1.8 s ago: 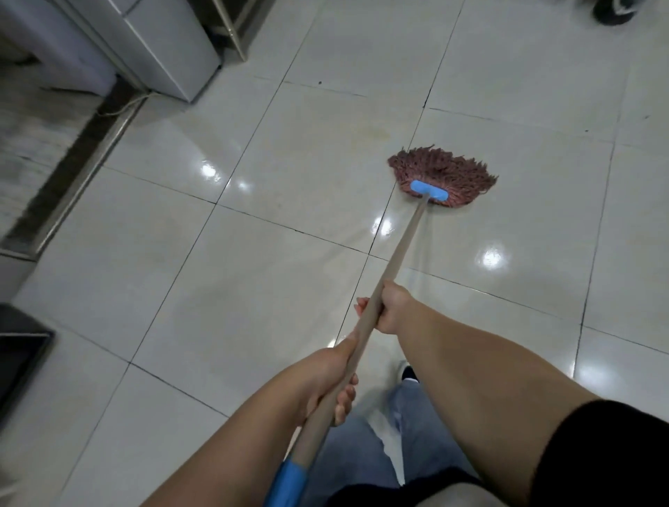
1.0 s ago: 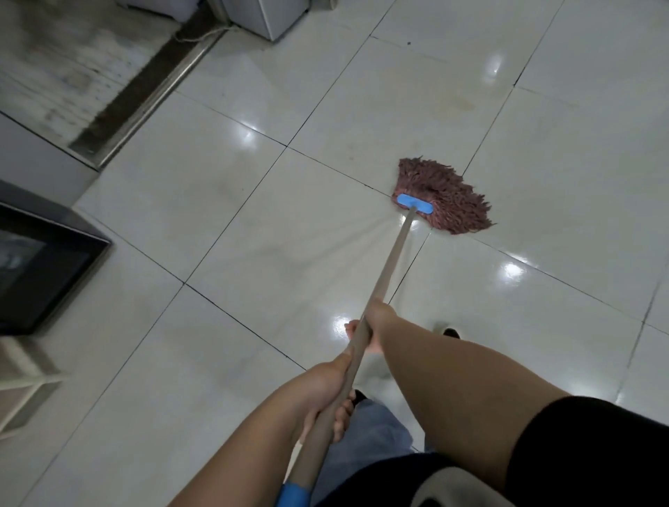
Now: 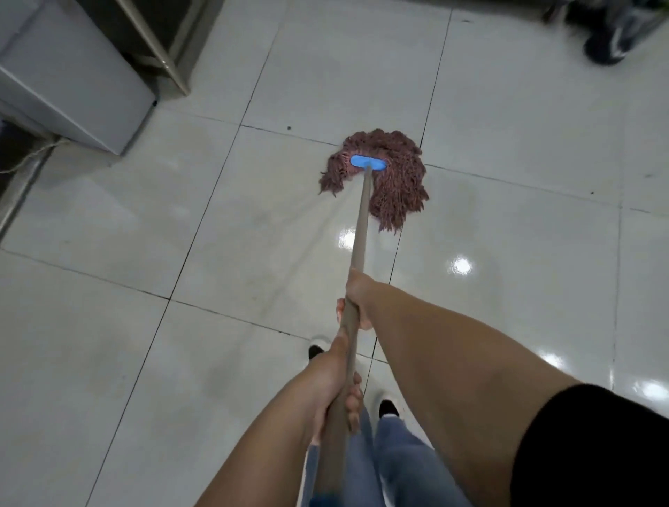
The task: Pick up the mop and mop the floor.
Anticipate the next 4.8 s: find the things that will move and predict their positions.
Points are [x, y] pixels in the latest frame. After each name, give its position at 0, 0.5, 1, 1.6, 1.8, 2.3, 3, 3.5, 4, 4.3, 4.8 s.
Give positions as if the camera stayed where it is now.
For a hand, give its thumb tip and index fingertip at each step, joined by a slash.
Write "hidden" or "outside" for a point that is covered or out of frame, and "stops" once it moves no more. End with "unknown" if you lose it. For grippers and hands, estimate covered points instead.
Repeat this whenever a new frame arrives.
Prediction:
string mop with blue grip: [359, 254] [367, 110] [368, 89] [243, 244] [202, 302] [204, 453] outside outside outside [61, 402] [72, 220]
left hand: [350, 314]/[357, 377] [360, 154]/[364, 173] [359, 120]/[365, 147] [201, 315]/[198, 357] [140, 389]/[132, 446] outside outside outside outside [7, 502]/outside [16, 249]/[1, 305]
right hand: [347, 273]/[339, 294] [358, 144]/[351, 159] [361, 121]/[354, 131] [241, 267]/[235, 280] [206, 322]/[201, 342] [208, 458]/[205, 474] outside outside outside [73, 406]/[72, 416] [98, 236]/[91, 248]

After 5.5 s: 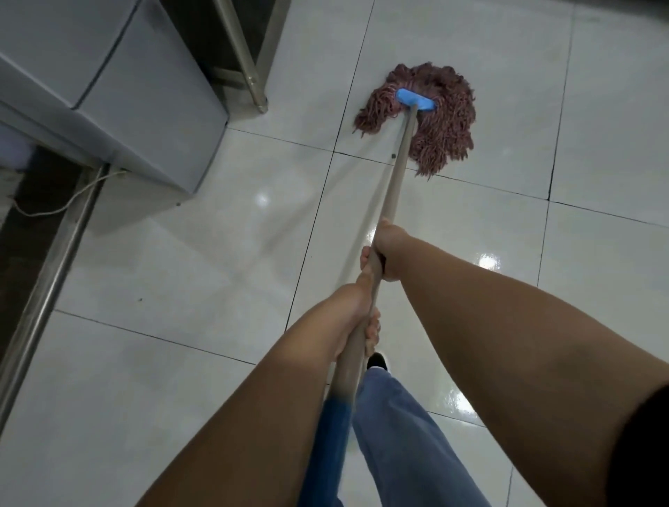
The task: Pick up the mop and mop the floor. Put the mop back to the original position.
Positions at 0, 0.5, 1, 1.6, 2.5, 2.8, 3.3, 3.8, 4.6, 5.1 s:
string mop with blue grip: [389, 209] [251, 414] outside outside hidden hidden hidden hidden hidden hidden
left hand: [377, 249]/[376, 312] outside outside outside unknown
right hand: [375, 219]/[366, 237] [248, 406]/[243, 411] outside outside unknown

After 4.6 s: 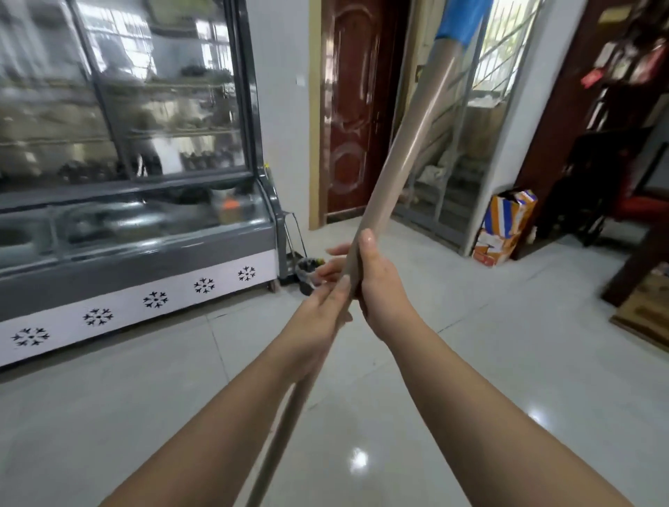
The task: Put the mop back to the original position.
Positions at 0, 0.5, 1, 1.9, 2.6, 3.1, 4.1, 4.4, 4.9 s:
string mop with blue grip: [332, 324] [489, 193] [516, 136] [439, 122] [405, 119] [373, 112] [304, 106] [289, 112] [273, 119]
left hand: [346, 277]/[358, 293] [482, 138]/[505, 134] [514, 96]/[528, 94] [440, 101]/[440, 103] [400, 114]/[400, 115] [367, 106]/[368, 107] [296, 97]/[298, 101] [281, 104]/[281, 108] [266, 113]/[265, 118]
right hand: [356, 227]/[326, 256] [489, 104]/[479, 124] [517, 70]/[511, 79] [444, 84]/[442, 87] [405, 88]/[400, 94] [369, 81]/[365, 89] [299, 79]/[301, 83] [283, 86]/[283, 90] [263, 97]/[265, 101]

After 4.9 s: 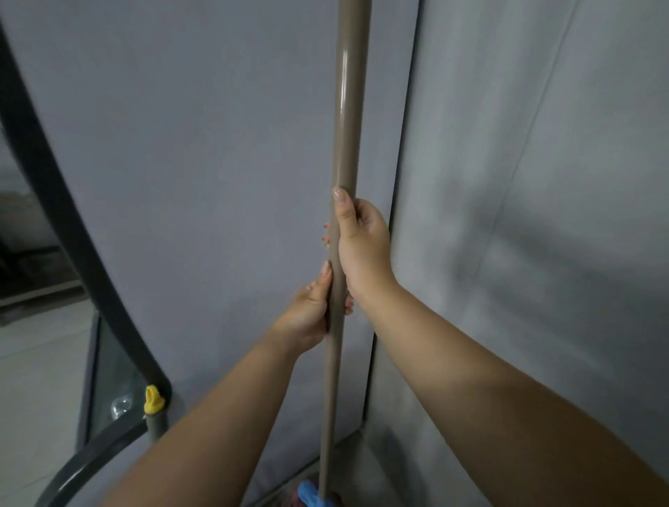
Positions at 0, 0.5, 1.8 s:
string mop with blue grip: [337, 308] [337, 313] [414, 325]
left hand: [333, 263]/[358, 279] [326, 282]/[352, 299] [406, 299]/[417, 309]
right hand: [334, 187]/[334, 212] [334, 221]/[339, 238] [415, 300]/[410, 305]

